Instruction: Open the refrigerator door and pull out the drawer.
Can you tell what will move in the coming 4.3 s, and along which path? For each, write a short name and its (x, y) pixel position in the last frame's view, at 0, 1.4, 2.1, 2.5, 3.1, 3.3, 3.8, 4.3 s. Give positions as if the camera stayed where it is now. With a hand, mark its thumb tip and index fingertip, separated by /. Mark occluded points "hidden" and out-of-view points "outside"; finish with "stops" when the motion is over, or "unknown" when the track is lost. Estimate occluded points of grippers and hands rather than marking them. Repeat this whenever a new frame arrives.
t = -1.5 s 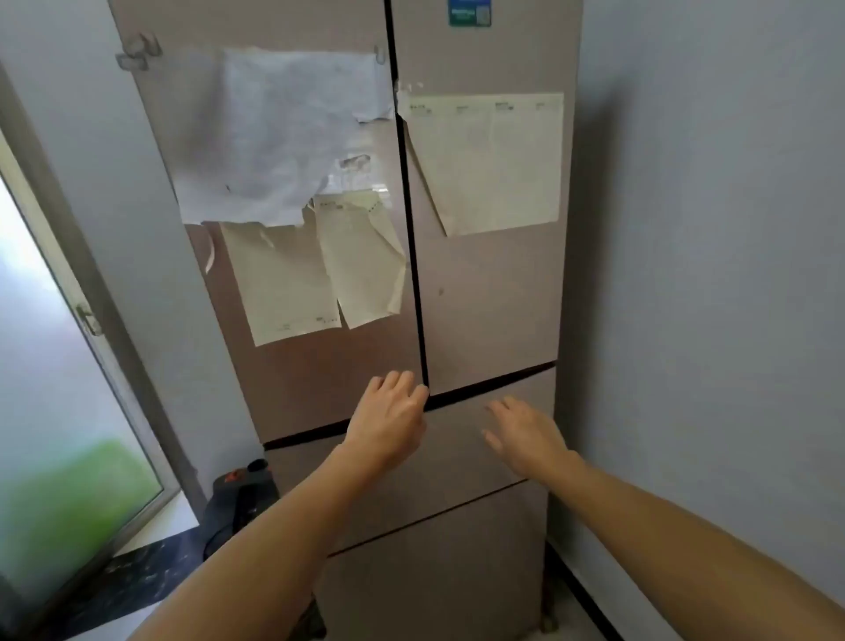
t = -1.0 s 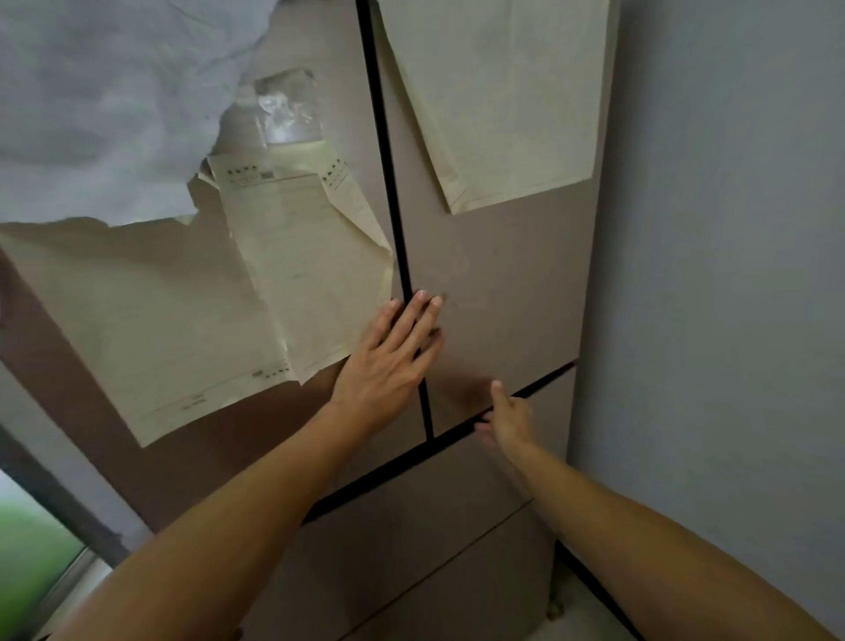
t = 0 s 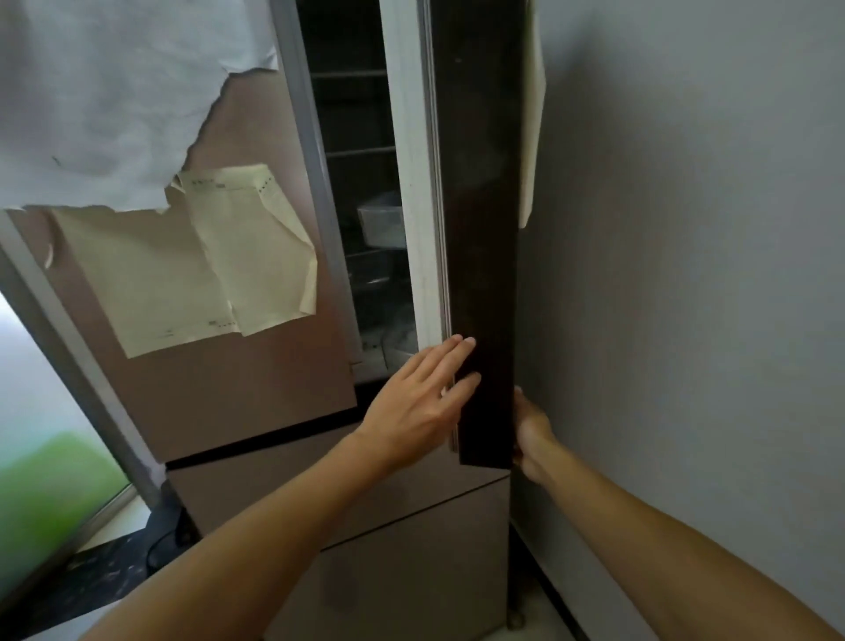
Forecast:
right refrigerator door: (469, 225) (578, 171) (544, 223) stops
left refrigerator door: (185, 238) (185, 238) (185, 238) (183, 240) (187, 227) (193, 254) (62, 313) outside
left hand: (455, 401)/(472, 372) (596, 349)/(579, 357) (328, 400)/(326, 412) (249, 407)/(280, 416) (260, 406)/(294, 410) (247, 431)/(277, 437) (96, 526)/(136, 516) outside
right hand: (512, 388)/(492, 401) (649, 390)/(655, 330) (394, 343)/(387, 314) (311, 300)/(331, 284) (330, 331)/(338, 290) (325, 374)/(327, 311) (309, 386)/(299, 361) (187, 458)/(189, 443)

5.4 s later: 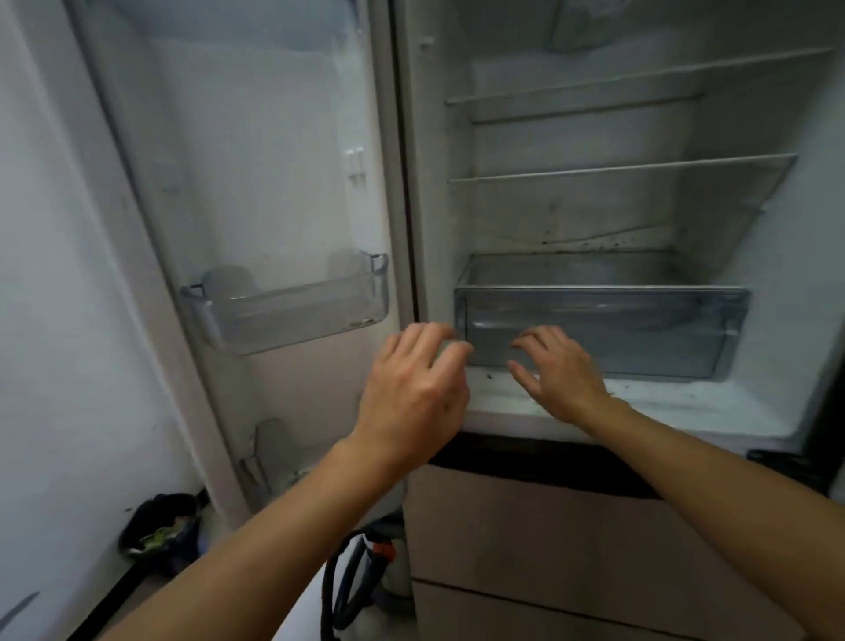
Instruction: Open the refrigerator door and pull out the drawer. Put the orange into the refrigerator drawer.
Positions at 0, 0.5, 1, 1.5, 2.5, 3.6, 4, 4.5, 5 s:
clear refrigerator drawer: (601, 330) (594, 327) (596, 338) (610, 385) (585, 447) stops
left hand: (453, 366)/(456, 349) (528, 307)/(530, 281) (517, 314)/(525, 296) (523, 346)/(529, 331) outside unknown
right hand: (511, 363)/(519, 350) (623, 314)/(616, 283) (650, 319)/(634, 303) (680, 352)/(660, 339) outside unknown

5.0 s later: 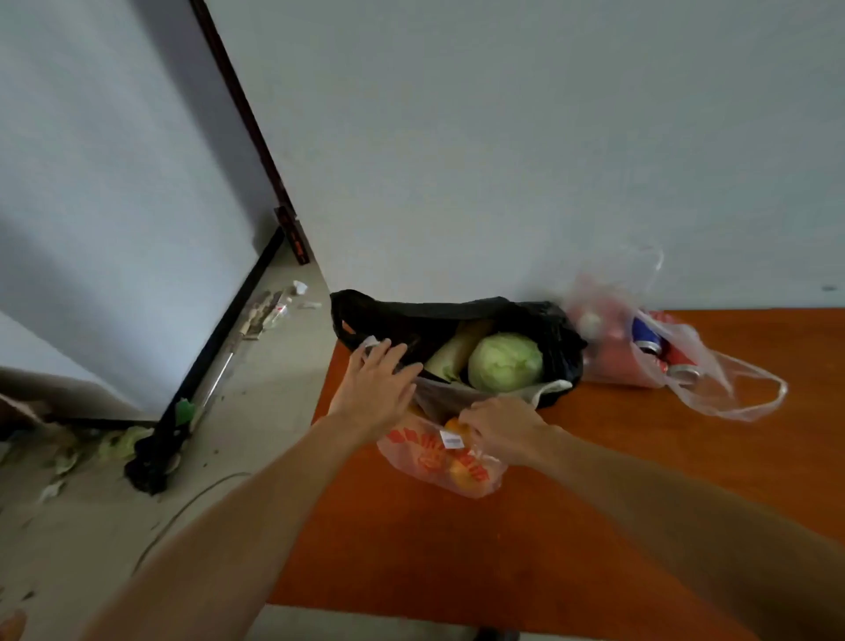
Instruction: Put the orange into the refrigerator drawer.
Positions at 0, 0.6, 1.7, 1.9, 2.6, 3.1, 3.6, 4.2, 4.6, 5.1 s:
translucent plastic bag with red print: (442, 443) (458, 466) (494, 495) (492, 499) (490, 499) (458, 433) stops
orange: hidden hidden (473, 475) (479, 481) (485, 485) (781, 634) hidden hidden hidden hidden
orange: hidden hidden (550, 520) (541, 528) (566, 533) outside hidden hidden hidden hidden
left hand: (415, 381)/(420, 356) (416, 446)/(426, 404) (462, 467)/(457, 464) (481, 482)/(489, 462) (481, 494)/(513, 463) outside/(826, 620) unknown
right hand: (466, 426)/(468, 424) (464, 455)/(450, 435) (527, 530)/(551, 484) (517, 537)/(543, 496) (539, 546)/(568, 503) outside unknown

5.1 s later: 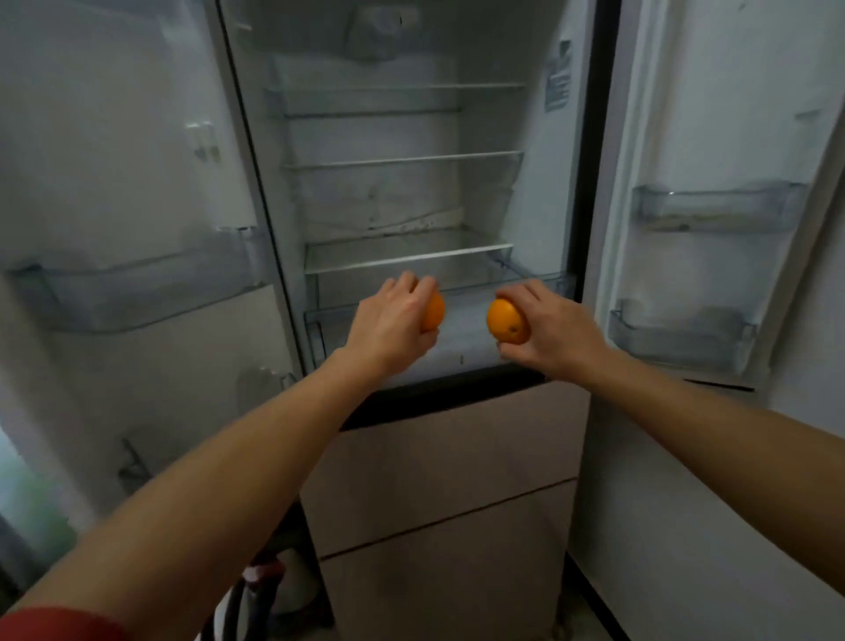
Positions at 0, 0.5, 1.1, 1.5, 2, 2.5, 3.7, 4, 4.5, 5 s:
orange: (429, 311) (402, 281) (398, 310) (403, 302) hidden hidden hidden hidden hidden hidden
orange: (507, 320) (452, 265) (428, 307) (410, 312) (410, 312) (410, 312) hidden hidden hidden hidden
left hand: (434, 328)/(431, 283) (402, 297)/(402, 274) (404, 313)/(401, 295) (399, 297)/(392, 284) (370, 301)/(361, 295) outside unknown
right hand: (500, 350)/(498, 294) (454, 287)/(449, 263) (432, 315)/(415, 300) (435, 292)/(428, 274) (400, 277)/(392, 265) outside/(287, 620) unknown

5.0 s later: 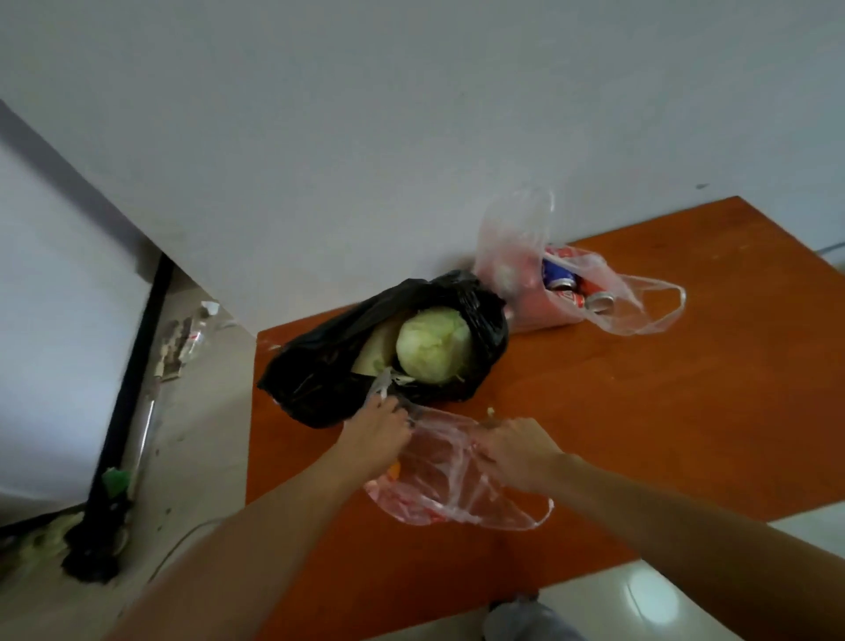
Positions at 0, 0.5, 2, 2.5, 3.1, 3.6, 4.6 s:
translucent plastic bag with red print: (442, 473) (397, 456) (387, 475) (351, 494) (345, 549) hidden hidden
orange: hidden hidden (368, 445) (324, 457) (457, 468) outside hidden
orange: hidden (383, 461) (430, 486) (424, 513) (528, 601) outside hidden
left hand: (392, 431)/(396, 428) (356, 416)/(377, 395) (359, 465)/(382, 421) (329, 483)/(337, 431) (440, 517)/(465, 464) outside unknown
right hand: (475, 448)/(469, 443) (379, 479)/(384, 443) (401, 501)/(433, 459) (391, 527)/(432, 491) (483, 613)/(550, 561) outside unknown

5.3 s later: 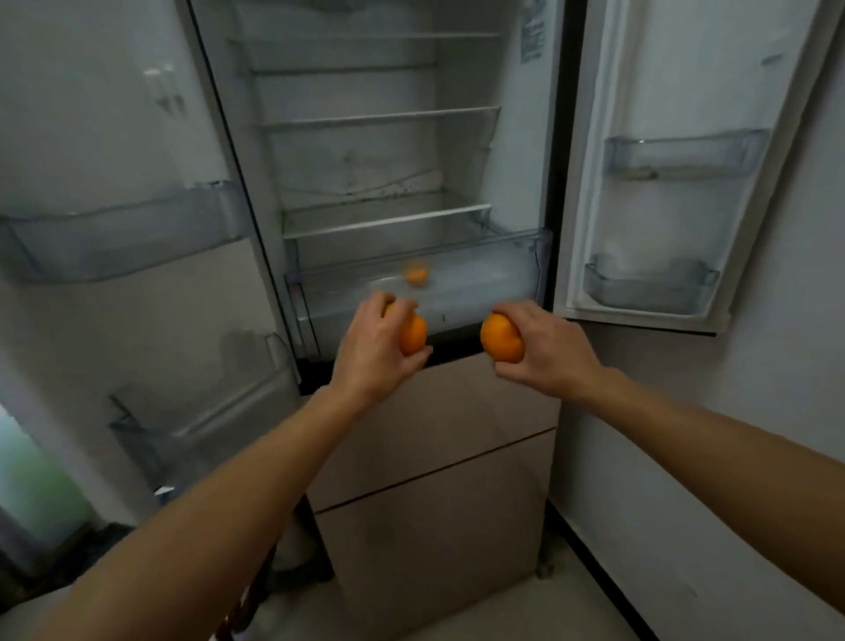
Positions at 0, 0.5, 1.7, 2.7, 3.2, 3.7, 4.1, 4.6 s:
clear refrigerator drawer: (422, 291) (422, 291) (422, 291) (407, 254) (402, 247) (413, 245) (413, 245) hidden
orange: (411, 333) (393, 234) (393, 248) (393, 248) (393, 248) (393, 248) (393, 248) hidden
orange: (502, 337) (442, 200) (422, 237) (422, 237) (422, 237) (422, 237) (422, 237) hidden
left hand: (426, 353)/(411, 309) (410, 243)/(394, 218) (406, 252)/(395, 253) (368, 219)/(353, 236) (364, 223)/(348, 229) (371, 280)/(362, 280) (354, 385)/(343, 393) outside
right hand: (493, 369)/(495, 309) (439, 223)/(435, 185) (429, 237)/(445, 243) (416, 211)/(421, 217) (407, 215)/(411, 215) (419, 261)/(415, 243) (385, 340)/(381, 338) outside

